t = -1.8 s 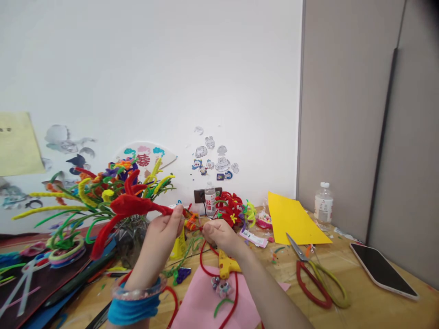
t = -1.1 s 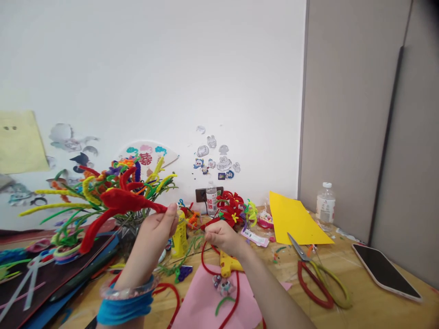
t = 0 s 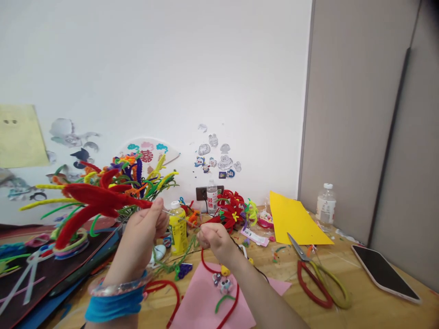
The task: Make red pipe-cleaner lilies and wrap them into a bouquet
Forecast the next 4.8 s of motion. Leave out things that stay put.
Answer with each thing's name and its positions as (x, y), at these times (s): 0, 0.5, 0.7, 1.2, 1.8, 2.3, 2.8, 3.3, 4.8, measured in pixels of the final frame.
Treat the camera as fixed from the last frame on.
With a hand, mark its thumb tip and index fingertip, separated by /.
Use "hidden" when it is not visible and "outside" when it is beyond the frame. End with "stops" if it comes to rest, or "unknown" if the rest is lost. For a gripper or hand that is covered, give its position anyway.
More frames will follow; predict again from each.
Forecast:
red pipe-cleaner lily: (103, 199) (96, 197) (96, 196) (153, 193) (177, 223) (187, 214) (190, 210) (219, 219) (238, 239)
red pipe cleaner: (233, 307) (233, 307) (233, 307) (233, 307) (233, 307) (233, 307) (204, 326) (227, 254) (244, 278)
left hand: (163, 199)/(152, 228) (155, 198)/(143, 228) (158, 199)/(143, 230) (189, 211)/(176, 235) (203, 235)/(192, 257) (202, 233)/(208, 242) (195, 230)/(194, 230) (209, 238)/(214, 241) (224, 260)/(230, 242)
right hand: (202, 228)/(211, 242) (188, 242)/(204, 251) (188, 243)/(205, 252) (203, 262)/(214, 272) (214, 285)/(221, 301) (214, 277)/(220, 301) (209, 323)/(208, 323) (234, 254)/(231, 257) (231, 255)/(234, 267)

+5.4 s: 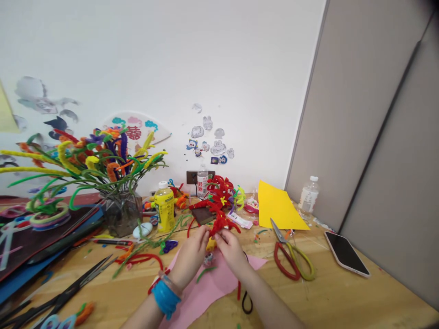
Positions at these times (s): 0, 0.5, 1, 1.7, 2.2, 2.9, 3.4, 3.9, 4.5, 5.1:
red pipe-cleaner lily: (221, 222) (223, 223) (223, 222) (224, 222) (221, 223) (224, 227) (230, 224) (225, 222) (225, 219) (232, 219)
red pipe cleaner: (221, 247) (223, 253) (223, 258) (223, 259) (220, 250) (222, 252) (224, 254) stops
left hand: (209, 233)/(213, 236) (208, 235)/(211, 234) (205, 237)/(214, 228) (211, 239)/(214, 233) (208, 239)/(213, 241) (215, 231)/(211, 242) (211, 239)/(214, 236) (212, 237)/(215, 236) (221, 237)/(216, 238) (210, 236)/(216, 232)
right hand: (214, 234)/(213, 239) (215, 232)/(218, 239) (216, 233)/(218, 234) (217, 231)/(218, 238) (214, 235)/(214, 237) (213, 236)/(216, 236) (218, 230)/(223, 236) (218, 231)/(219, 235) (219, 231)/(221, 237) (225, 225)/(228, 233)

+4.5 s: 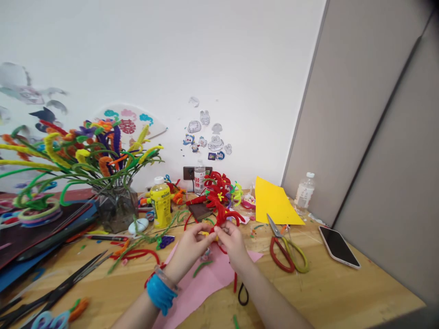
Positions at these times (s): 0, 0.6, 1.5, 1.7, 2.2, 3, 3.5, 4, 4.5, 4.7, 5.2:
left hand: (218, 232)/(213, 233) (207, 231)/(213, 228) (206, 235)/(213, 227) (208, 230)/(213, 229) (215, 226)/(212, 238) (211, 226)/(208, 238) (211, 227)/(212, 225) (209, 226)/(209, 228) (210, 226)/(208, 227) (211, 232)/(212, 233) (209, 233)/(211, 232)
right hand: (216, 226)/(218, 232) (222, 221)/(224, 228) (214, 227)/(215, 231) (214, 227)/(215, 229) (214, 227)/(216, 230) (214, 227)/(214, 233) (210, 229)/(211, 235) (212, 232)/(207, 234) (210, 230)/(212, 234) (211, 227)/(216, 232) (212, 226)/(215, 231)

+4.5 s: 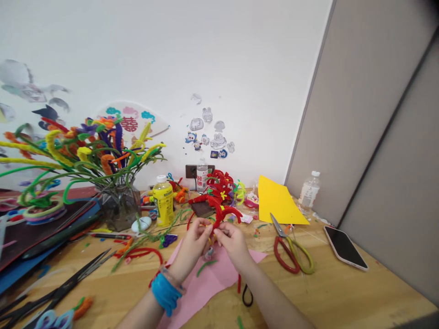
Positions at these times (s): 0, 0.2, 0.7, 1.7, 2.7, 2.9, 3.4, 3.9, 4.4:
red pipe-cleaner lily: (220, 213) (226, 215) (227, 213) (233, 217) (236, 213) (236, 213) (237, 222) (233, 215) (233, 212)
left hand: (214, 226)/(212, 227) (214, 232)/(216, 233) (212, 233)/(214, 232) (218, 232)/(217, 240) (211, 233)/(216, 228) (209, 237)/(216, 227) (209, 239)/(215, 225) (214, 231)/(217, 228) (215, 237)/(220, 230)
right hand: (213, 230)/(216, 234) (215, 227)/(219, 232) (216, 226)/(219, 231) (217, 227)/(219, 235) (224, 221)/(227, 228) (224, 221)/(226, 229) (217, 226)/(218, 238) (219, 228)/(217, 224) (218, 229)/(222, 235)

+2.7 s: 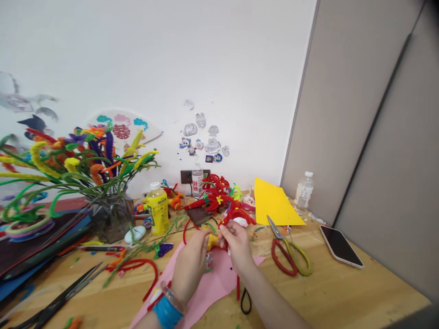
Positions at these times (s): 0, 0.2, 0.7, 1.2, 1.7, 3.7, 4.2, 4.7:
red pipe-cleaner lily: (232, 218) (232, 217) (232, 226) (229, 219) (228, 217) (207, 221) (195, 216) (191, 224)
left hand: (206, 239)/(212, 234) (205, 244)/(212, 232) (205, 245)/(210, 231) (210, 237)/(212, 234) (211, 243)/(216, 235) (215, 240)/(215, 242) (207, 230)/(204, 241) (212, 235)/(205, 248)
right hand: (219, 226)/(222, 233) (218, 227)/(221, 234) (212, 232)/(213, 245) (215, 234)/(213, 230) (214, 234)/(218, 240) (217, 239)/(209, 229) (209, 238)/(208, 230) (212, 241)/(206, 235)

